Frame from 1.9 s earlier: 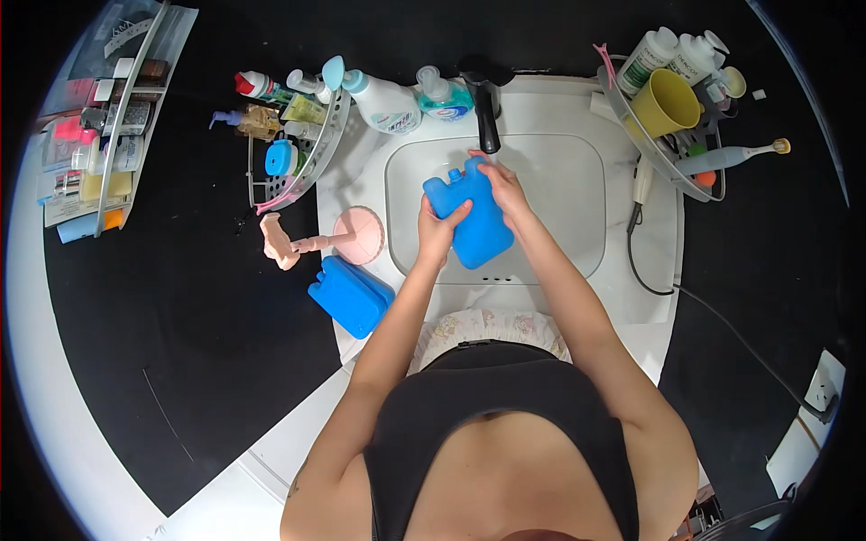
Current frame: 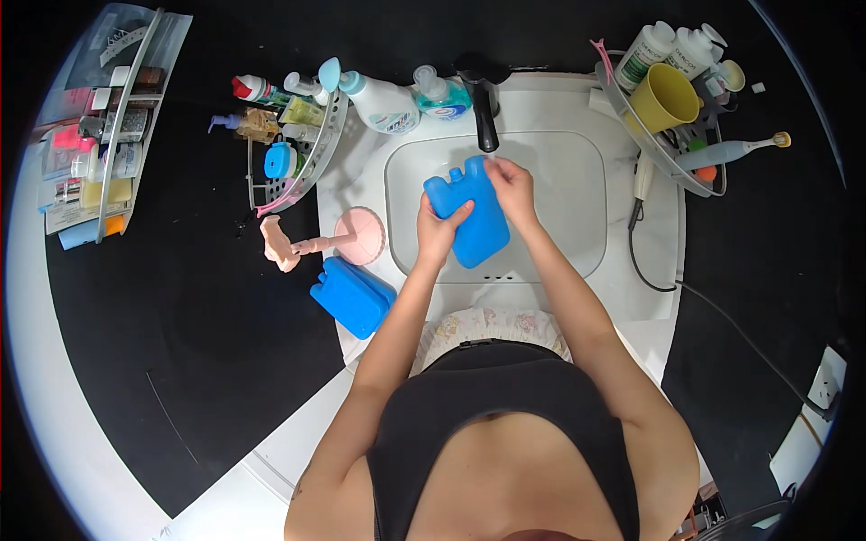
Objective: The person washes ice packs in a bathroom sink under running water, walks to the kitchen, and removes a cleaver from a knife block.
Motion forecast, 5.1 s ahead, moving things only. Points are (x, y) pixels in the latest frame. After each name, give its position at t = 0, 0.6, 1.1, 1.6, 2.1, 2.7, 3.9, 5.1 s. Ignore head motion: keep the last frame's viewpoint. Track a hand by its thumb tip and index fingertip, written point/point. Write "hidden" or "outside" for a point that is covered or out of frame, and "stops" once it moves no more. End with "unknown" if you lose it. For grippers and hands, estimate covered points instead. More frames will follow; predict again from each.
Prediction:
blue ice pack: (470, 214) (468, 213) (469, 211) (479, 221) (497, 211) (482, 210) (478, 211) (412, 288)
right hand: (486, 166)/(486, 163) (488, 163)/(480, 166) (478, 164)/(468, 158) (486, 160)/(479, 159) (492, 154)/(477, 166) (510, 146)/(489, 152) (512, 59)/(499, 49) (533, 196)/(530, 183)

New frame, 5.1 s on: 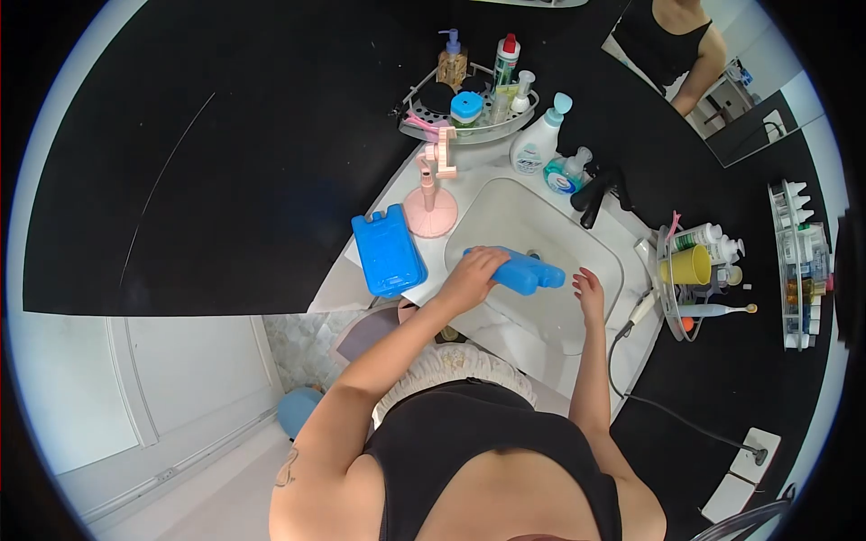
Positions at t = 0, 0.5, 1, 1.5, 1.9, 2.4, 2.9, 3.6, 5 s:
blue ice pack: (518, 272) (470, 245) (377, 246) (376, 245) (383, 237) (441, 178) (498, 147) (496, 145) hidden
stack of blue ice packs: (388, 252) (388, 252) (363, 240) (379, 254) (385, 247) (447, 194) (496, 157) (495, 151) hidden
pink phone stand with round base: (432, 187) (432, 187) (432, 187) (432, 183) (496, 197) (593, 273) (608, 306) (451, 182) hidden
left hand: (497, 280)/(507, 258) (461, 256)/(452, 241) (368, 241)/(352, 239) (379, 250)/(358, 240) (390, 245)/(364, 242) (446, 176)/(410, 183) (480, 128)/(457, 124) (401, 209)/(408, 203) unknown
right hand: (581, 276)/(579, 268) (505, 247)/(497, 247) (407, 259)/(413, 249) (417, 197)/(425, 191) (477, 205)/(477, 204) (578, 268)/(574, 263) (592, 299)/(588, 296) (440, 188)/(440, 184) unknown

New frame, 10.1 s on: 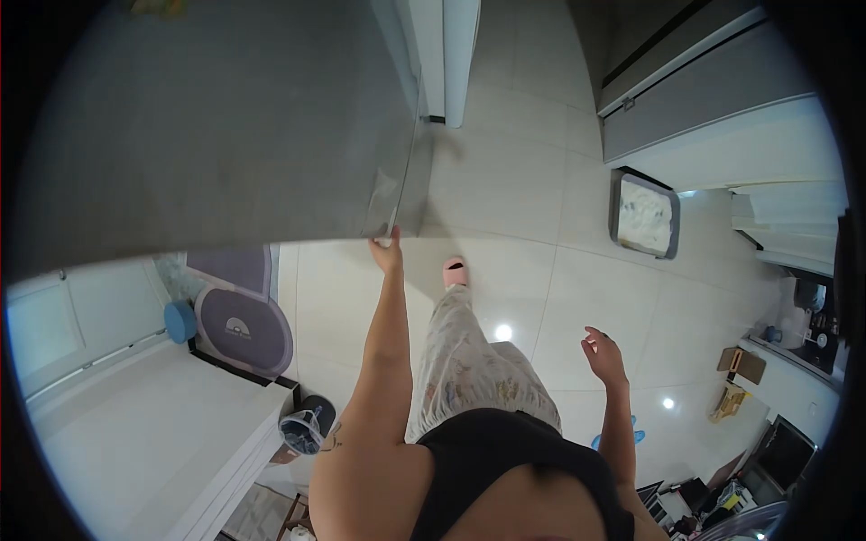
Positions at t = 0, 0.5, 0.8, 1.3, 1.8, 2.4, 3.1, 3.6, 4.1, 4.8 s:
gray lower refrigerator door: (413, 183) (415, 174) (423, 182) (477, 129) (485, 96) hidden hidden hidden hidden hidden
left hand: (396, 228)/(373, 229) (391, 228)/(373, 232) (412, 231)/(409, 239) (543, 213)/(530, 213) (562, 353)/(562, 357) (631, 349)/(631, 344) (514, 467)/(514, 462) (481, 514)/(484, 509) outside outside/(254, 540)
right hand: (586, 344)/(589, 330) (642, 276)/(641, 264) (661, 208)/(656, 194) (537, 157)/(527, 128) (554, 93)/(531, 70) (474, 250)/(468, 248) (410, 361)/(414, 354) (332, 481)/(332, 475) (301, 486)/(303, 481) (236, 491)/(235, 487)

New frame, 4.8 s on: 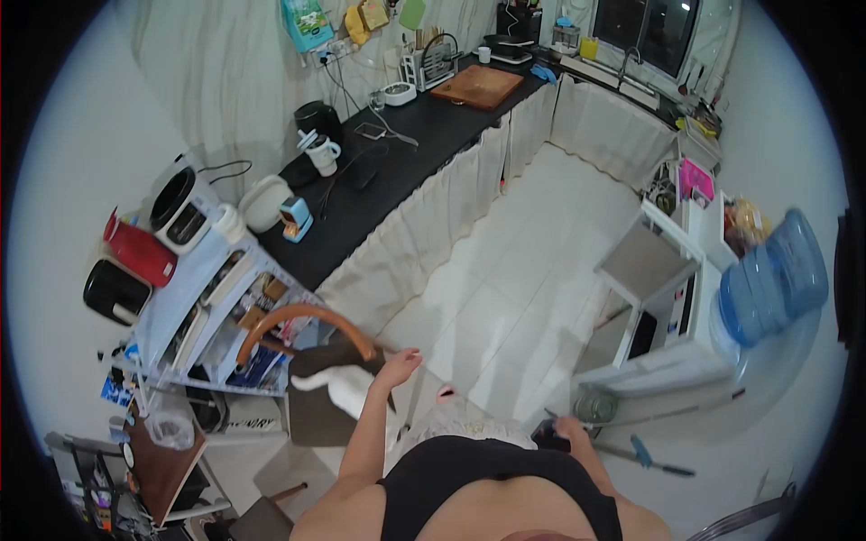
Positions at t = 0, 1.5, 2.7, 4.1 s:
cleaver with wooden handle: (418, 49) (430, 21) (446, 107) outside
left hand: (418, 359)/(416, 353) (446, 139)/(443, 147) (491, 115)/(492, 117) outside
right hand: (551, 426)/(554, 423) (422, 36)/(424, 32) (454, 75)/(449, 72) outside

